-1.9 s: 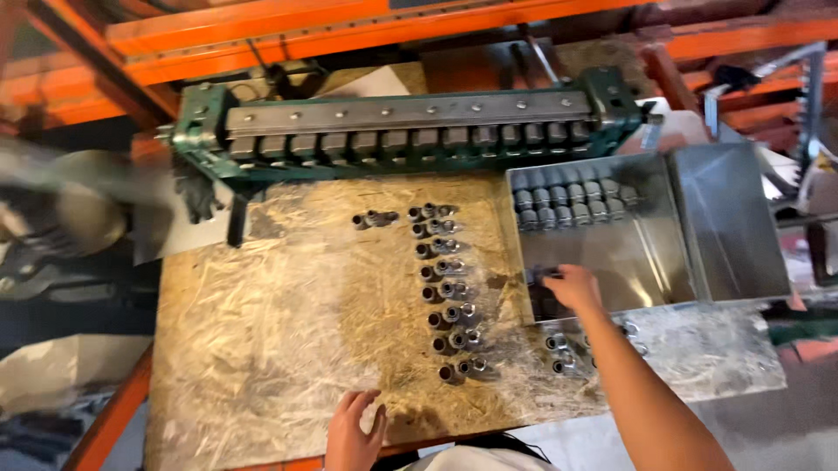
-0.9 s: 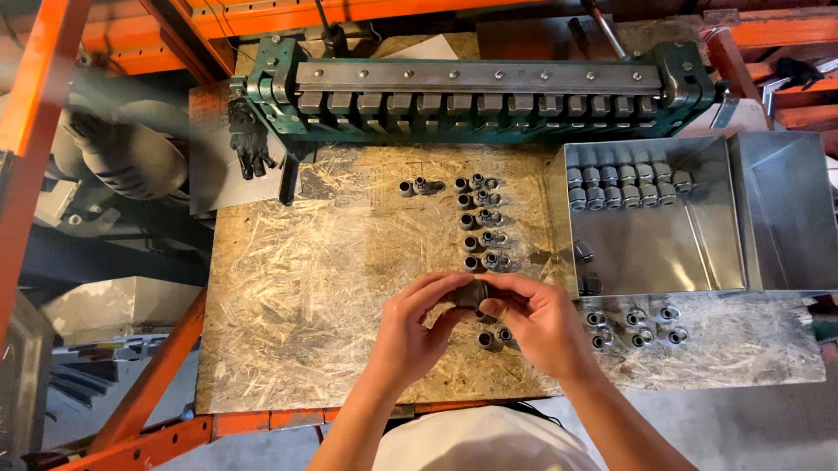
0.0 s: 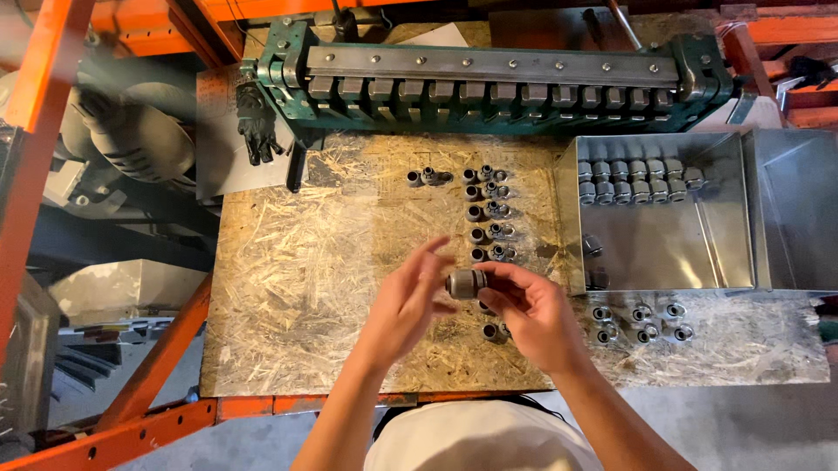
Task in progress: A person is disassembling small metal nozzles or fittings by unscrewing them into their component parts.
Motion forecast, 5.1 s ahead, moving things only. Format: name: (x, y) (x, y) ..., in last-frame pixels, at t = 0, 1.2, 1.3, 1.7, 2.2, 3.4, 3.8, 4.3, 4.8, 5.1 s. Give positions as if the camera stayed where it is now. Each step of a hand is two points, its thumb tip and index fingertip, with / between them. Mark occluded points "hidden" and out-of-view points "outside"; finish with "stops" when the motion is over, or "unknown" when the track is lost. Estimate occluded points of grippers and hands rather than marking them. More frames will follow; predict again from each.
gray threaded fitting body: (466, 284) (483, 283) (489, 276) (498, 266) (508, 272) (415, 268) (407, 270) (418, 277) (407, 265) (425, 204)
gray fitting cap: hidden hidden hidden (423, 229) (408, 203) (415, 203) stops
thin metal ring nut: hidden hidden hidden hidden hidden hidden hidden hidden (473, 260) (454, 207)
left hand: (439, 255)/(449, 235) (460, 250)/(468, 307) (473, 276)/(492, 262) (436, 237)/(436, 236) (418, 213)/(403, 189) (419, 281)/(415, 257) (414, 282)/(410, 259) (422, 288)/(419, 263) (423, 268)/(412, 262) (431, 213)/(428, 198)
right hand: (479, 294)/(476, 271) (488, 295)/(487, 270) (499, 296)/(494, 268) (506, 280)/(505, 257) (508, 289)/(509, 265) (449, 272)/(431, 255) (473, 262)/(458, 242) (443, 292)/(437, 275) (468, 269)/(463, 246) (456, 213)/(452, 199)

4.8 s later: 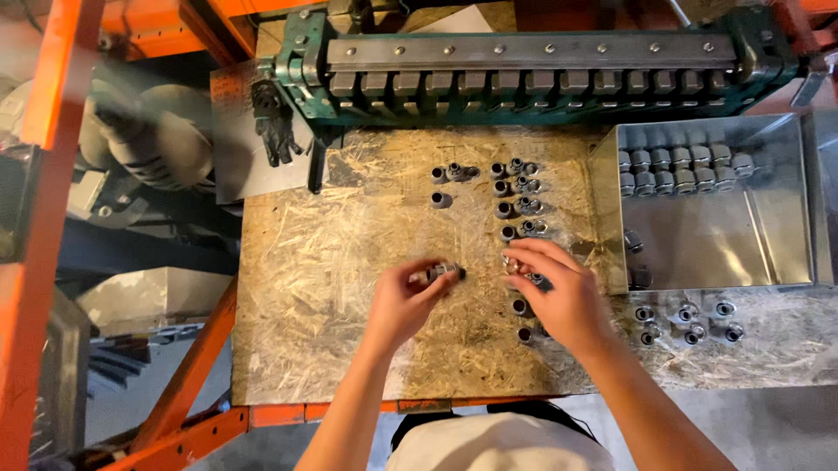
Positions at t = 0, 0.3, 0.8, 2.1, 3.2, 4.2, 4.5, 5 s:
gray threaded fitting body: (444, 273) (452, 202) (457, 193) stops
thin metal ring nut: (511, 264) (481, 202) (471, 193) (477, 198) stops
gray threaded fitting body: (632, 241) (632, 241) (632, 241) (668, 236) (527, 333) (515, 327) (517, 332) (528, 316)
left hand: (460, 276)/(446, 267) (458, 211)/(454, 194) (458, 207)/(456, 189) (486, 338)/(481, 328) (532, 371)/(514, 296) (524, 360)/(504, 288) (510, 328)/(489, 278) (457, 262)/(441, 244)
right hand: (508, 275)/(503, 251) (485, 210)/(480, 196) (482, 191)/(474, 184) (652, 240)/(669, 233) (535, 338)/(529, 309) (524, 340)/(521, 310) (520, 344)/(520, 310) (536, 334)/(535, 301)

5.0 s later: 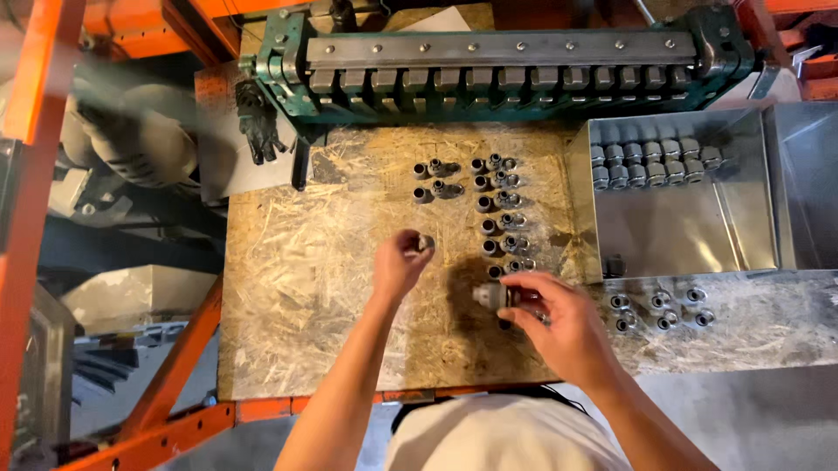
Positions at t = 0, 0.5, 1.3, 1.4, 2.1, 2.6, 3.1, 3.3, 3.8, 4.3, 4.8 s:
gray threaded fitting body: (495, 296) (513, 300) (475, 299) (474, 301) (471, 302) (466, 300) (470, 301) (463, 309) (439, 259) (445, 215) (450, 218)
gray fitting cap: (423, 243) (419, 222) (429, 225) stops
thin metal ring nut: hidden hidden hidden hidden hidden hidden hidden (480, 305) (491, 261) (475, 237) (464, 220)
left hand: (436, 252)/(421, 235) (429, 231)/(412, 206) (477, 315)/(477, 285) (472, 315)/(470, 288) (470, 310)/(465, 284) (466, 311)/(459, 282) (473, 313)/(464, 282) (466, 299)/(470, 290) (454, 265)/(445, 247) (445, 227)/(447, 213) (441, 240)/(435, 207)
right hand: (504, 313)/(503, 282) (517, 318)/(513, 290) (486, 307)/(486, 284) (491, 309)/(488, 288) (520, 305)/(513, 289) (543, 283)/(524, 256) (496, 294)/(475, 284) (492, 323)/(477, 295) (485, 268)/(483, 253) (465, 214)/(456, 207) (476, 216)/(473, 203)

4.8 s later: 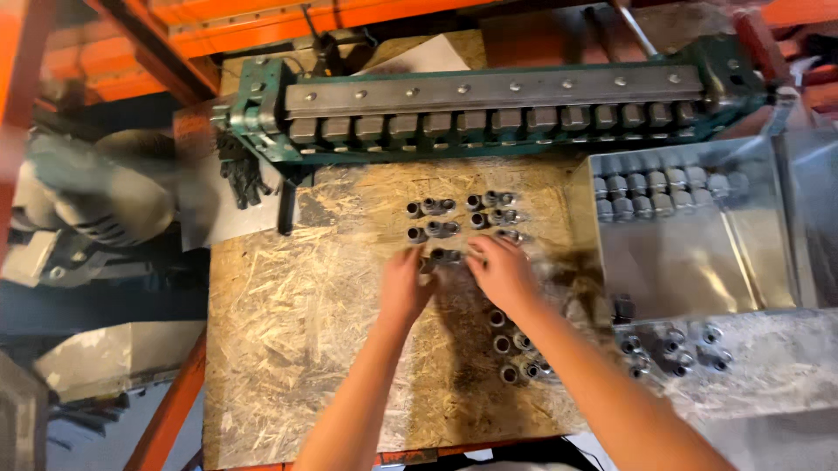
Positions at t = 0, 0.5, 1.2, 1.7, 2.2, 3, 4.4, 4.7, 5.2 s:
gray threaded fitting body: (622, 307) (625, 298) (507, 390) (494, 375) (495, 380) (493, 383) (501, 382) (485, 391) (477, 393)
left hand: (433, 280)/(426, 246) (423, 385)/(423, 370) (518, 413)/(526, 387) (488, 381)/(487, 364) (506, 422)/(481, 342) (467, 379)/(451, 332) (516, 402)/(515, 366) (494, 402)/(489, 370) (489, 411)/(477, 376)
right hand: (469, 258)/(466, 244) (614, 299)/(632, 301) (519, 391)/(507, 369) (504, 386)/(496, 352) (507, 377)/(499, 350) (507, 384)/(503, 353) (509, 375)/(507, 351) (516, 398)/(499, 369) (507, 374)/(484, 356)

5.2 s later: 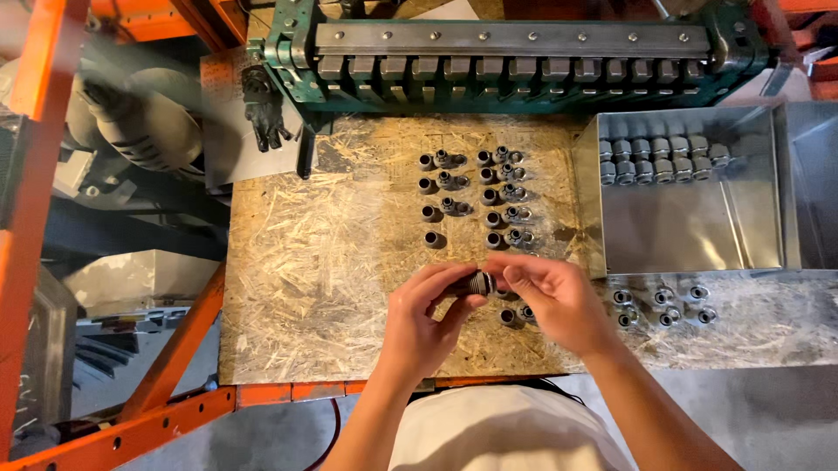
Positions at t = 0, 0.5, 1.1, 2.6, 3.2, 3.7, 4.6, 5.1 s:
gray threaded fitting body: (477, 283) (466, 276) (464, 282) (453, 233) stops
thin metal ring nut: hidden hidden (496, 290) (468, 235) stops
gray threaded fitting body: hidden hidden hidden hidden (627, 241) (563, 299) (463, 293) (445, 304)
left hand: (486, 297)/(477, 268) (479, 288)/(470, 263) (475, 293)/(468, 272) (431, 298)/(419, 275) (495, 338)/(493, 325) (567, 314)/(584, 279) (468, 316)/(454, 257) (410, 273)/(431, 289)
right hand: (504, 276)/(484, 262) (524, 269)/(510, 240) (495, 289)/(494, 277) (637, 246)/(633, 224) (620, 248)/(622, 235) (570, 297)/(550, 286) (479, 296)/(478, 275) (457, 308)/(459, 288)

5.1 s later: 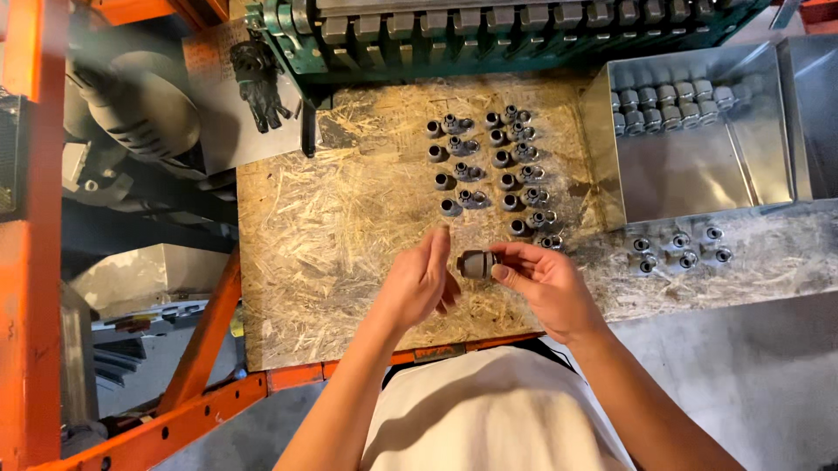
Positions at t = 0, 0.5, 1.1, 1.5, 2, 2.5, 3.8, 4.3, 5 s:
gray threaded fitting body: (477, 264) (488, 264) (548, 267) (535, 271) (523, 262) (529, 247) (463, 235) (470, 229) (471, 229)
gray fitting cap: hidden hidden (453, 231) (478, 227) (478, 227) (478, 227) hidden hidden hidden
thin metal ring nut: hidden hidden hidden hidden hidden hidden (520, 240) (505, 234) (489, 227)
left hand: (446, 233)/(463, 250) (496, 288)/(493, 244) (458, 238)/(448, 224) (521, 268)/(516, 247) (533, 273)/(526, 246) (533, 256)/(524, 234) (471, 250)/(456, 232) (466, 234)/(466, 224) (471, 249)/(462, 215)
right hand: (490, 266)/(489, 247) (504, 264)/(499, 250) (561, 267)/(558, 250) (550, 273)/(546, 257) (534, 264)/(534, 248) (549, 268)/(540, 231) (512, 248)/(511, 231) (482, 225)/(485, 225) (499, 230)/(500, 209)

